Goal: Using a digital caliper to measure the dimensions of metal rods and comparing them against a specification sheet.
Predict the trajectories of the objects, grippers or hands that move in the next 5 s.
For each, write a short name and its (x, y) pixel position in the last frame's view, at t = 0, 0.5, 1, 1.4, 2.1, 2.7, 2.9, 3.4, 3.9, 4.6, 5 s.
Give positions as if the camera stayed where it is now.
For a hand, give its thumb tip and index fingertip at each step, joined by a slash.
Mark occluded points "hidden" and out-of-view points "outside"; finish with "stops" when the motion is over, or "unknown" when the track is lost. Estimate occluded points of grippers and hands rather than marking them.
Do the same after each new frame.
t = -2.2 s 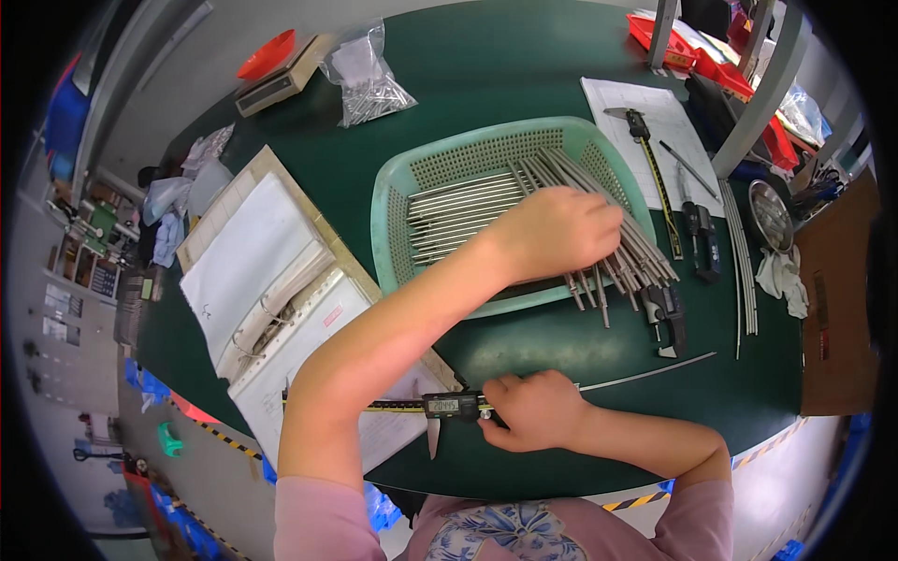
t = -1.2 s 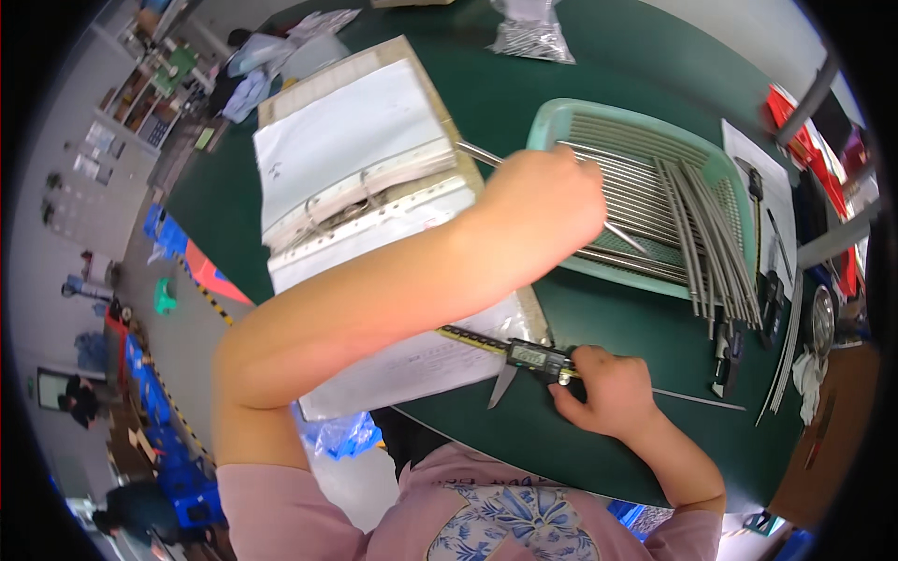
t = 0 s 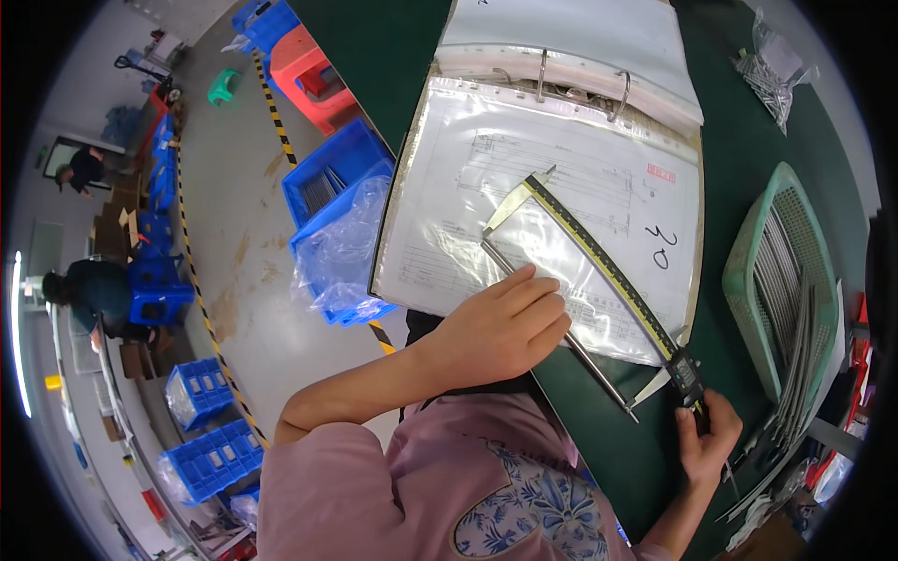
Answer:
long digital caliper with black and yellow scale: (626, 292) (623, 288) (620, 287) (617, 294) (619, 299) (615, 294) (613, 304) (611, 305) (607, 290) (608, 306) (609, 305)
steel rod with stepped tip: (563, 331) (561, 330) (556, 328) (553, 329) (546, 334) (551, 329) (543, 330) (540, 332) (543, 330) (537, 335) (536, 333)
left hand: (545, 336)/(557, 320) (567, 357)/(588, 340) (561, 357)/(577, 345) (558, 359)/(574, 348) (539, 347)/(561, 339) (549, 351)/(569, 343) (539, 350)/(559, 342) (531, 345)/(554, 335) (540, 348)/(565, 340) (530, 345)/(551, 334) (529, 344)/(551, 333)
right hand: (681, 412)/(701, 398) (680, 410)/(699, 396) (679, 411)/(696, 393) (676, 416)/(695, 399) (670, 413)/(691, 398) (672, 414)/(691, 400) (668, 412)/(688, 395) stops

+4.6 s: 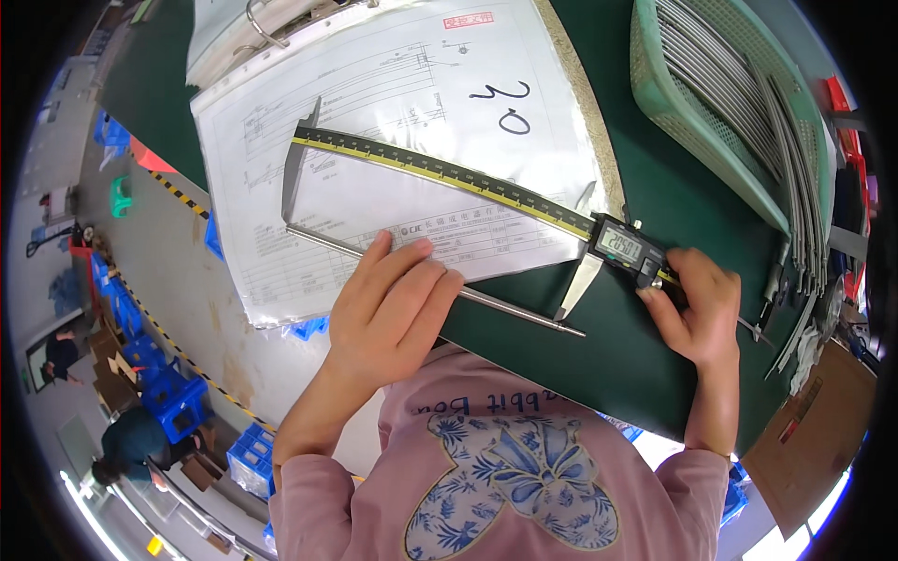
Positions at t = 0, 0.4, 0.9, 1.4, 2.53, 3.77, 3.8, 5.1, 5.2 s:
long digital caliper with black and yellow scale: (519, 199) (520, 198) (523, 186) (521, 187) (520, 200) (527, 199) (525, 197) (518, 155) (518, 155)
left hand: (436, 296)/(449, 275) (434, 295)/(447, 274) (448, 290)/(465, 276) (452, 292)/(470, 273) (433, 296)/(448, 276) (461, 292)/(480, 277) (463, 292)/(479, 276) (425, 295)/(451, 256) (426, 296)/(451, 257)
right hand: (642, 289)/(666, 267) (643, 289)/(665, 265) (649, 289)/(670, 264) (654, 288)/(673, 263) (638, 291)/(664, 268) (647, 293)/(672, 271) (648, 291)/(673, 270) (247, 455)/(260, 465) (258, 474)/(275, 481)

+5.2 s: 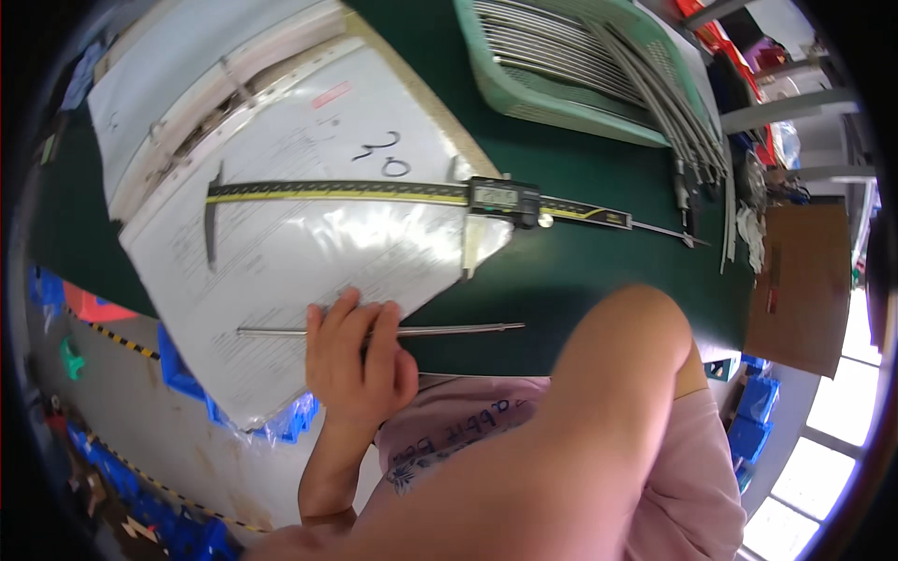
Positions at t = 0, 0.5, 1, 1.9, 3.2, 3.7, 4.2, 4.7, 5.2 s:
long digital caliper with black and yellow scale: (411, 192) (411, 192) (411, 192) (411, 192) (411, 192) (411, 192) (436, 184) (463, 230) (497, 214)
left hand: (378, 347)/(385, 303) (377, 347)/(384, 304) (372, 349)/(379, 305) (385, 345)/(394, 302) (383, 346)/(393, 307) (413, 328)/(413, 307) (427, 326)/(436, 307) (443, 334)/(449, 319) (437, 338)/(444, 322)
right hand: (297, 549)/(313, 544) outside outside unknown

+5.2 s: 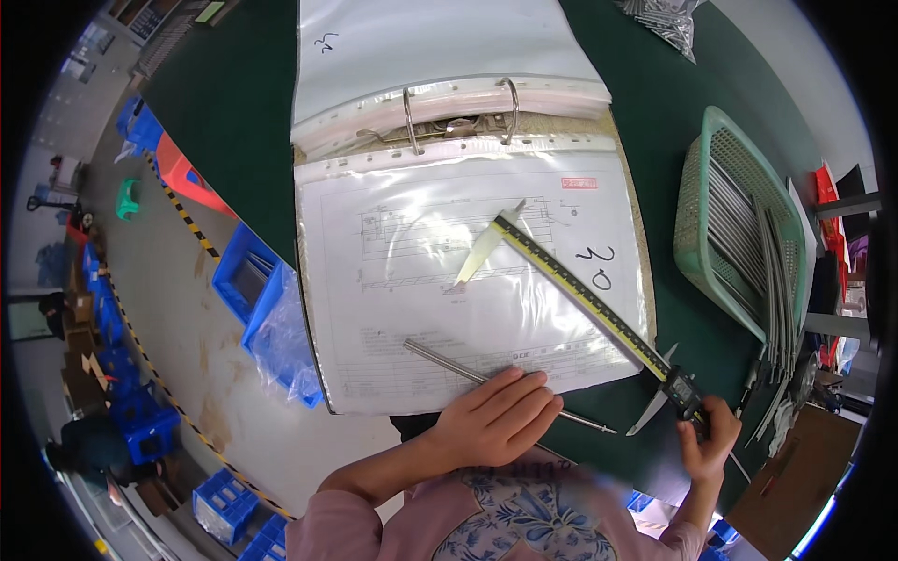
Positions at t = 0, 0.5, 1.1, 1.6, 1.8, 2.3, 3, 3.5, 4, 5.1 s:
long digital caliper with black and yellow scale: (617, 327) (578, 324) (563, 326) (580, 305) (577, 317) (573, 325) (583, 315) (584, 315) (571, 325) (574, 324)
left hand: (539, 409)/(553, 401) (546, 406)/(557, 394) (548, 407)/(564, 395) (551, 402)/(556, 393) (549, 404)/(555, 393) (547, 402)/(554, 391) (546, 395)/(554, 390) (548, 396)/(556, 391) (525, 394)/(531, 389) (526, 395)/(536, 390)
right hand: (677, 421)/(697, 410) (659, 408)/(682, 389) (650, 404)/(670, 379) (664, 394)/(680, 369) (662, 399)/(676, 373) (655, 405)/(670, 376) (666, 399)/(676, 369) (673, 400)/(680, 373) (665, 398)/(675, 368) (658, 396)/(677, 374)

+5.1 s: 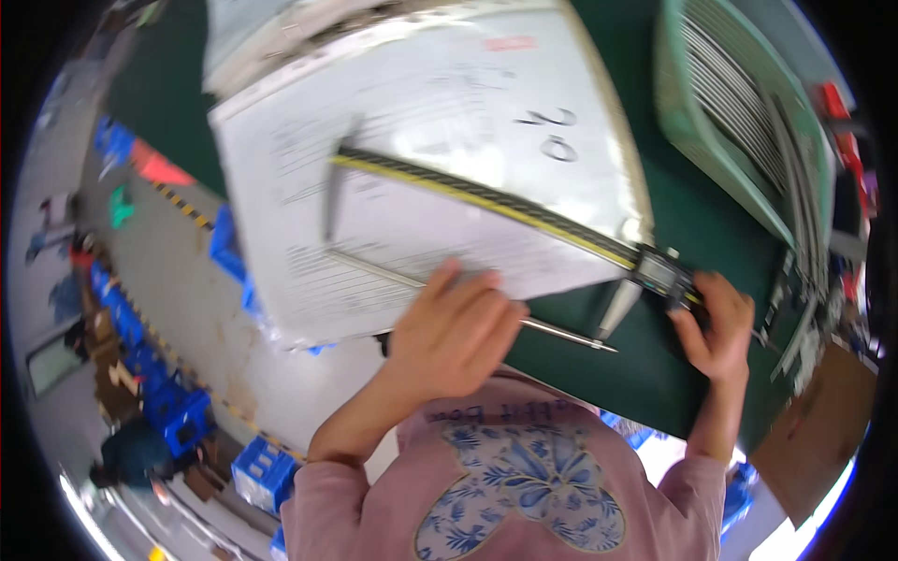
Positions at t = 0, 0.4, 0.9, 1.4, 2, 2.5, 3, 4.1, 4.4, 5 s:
long digital caliper with black and yellow scale: (561, 227) (571, 213) (574, 210) (574, 210) (557, 229) (554, 230) (547, 235) (580, 242) (591, 244) (587, 240)
steel rod with stepped tip: (473, 303) (486, 298) (488, 294) (492, 296) (469, 306) (470, 308) (469, 311) (496, 310) stops
left hand: (503, 313)/(512, 306) (520, 310)/(530, 306) (528, 308)/(534, 303) (528, 310)/(536, 305) (498, 312)/(503, 306) (498, 314)/(503, 306) (498, 317)/(498, 308) (529, 325)/(538, 316) stops
right hand: (669, 312)/(690, 286) (684, 304)/(698, 278) (689, 303)/(697, 275) (690, 305)/(699, 278) (669, 310)/(687, 283) (664, 312)/(686, 286) (656, 313)/(682, 291) (676, 319)/(699, 305) (677, 316)/(705, 302) (668, 316)/(705, 300)

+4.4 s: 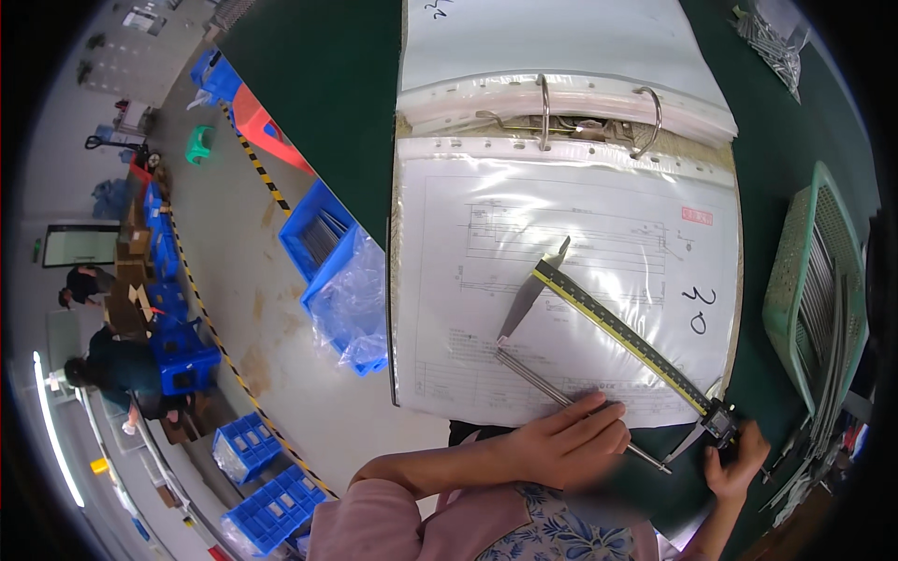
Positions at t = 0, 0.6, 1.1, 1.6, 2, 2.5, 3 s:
long digital caliper with black and yellow scale: (659, 366) (659, 363) (678, 349) (671, 372) (642, 417) (623, 427) (596, 439)
steel rod with stepped tip: (586, 415) (587, 414) (595, 417) (551, 374) (535, 363) (519, 365) (526, 367)
left hand: (609, 439)/(620, 431) (607, 435)/(619, 429) (607, 431)/(623, 421) (461, 360)/(469, 333) (415, 347)/(420, 344) (365, 325)/(407, 348) (377, 330)/(435, 310)
right hand: (707, 445)/(732, 437) (702, 444)/(733, 437) (712, 454)/(735, 446) (711, 475)/(736, 460) (696, 489)/(727, 470) (686, 487)/(719, 466) (680, 489)/(706, 457)

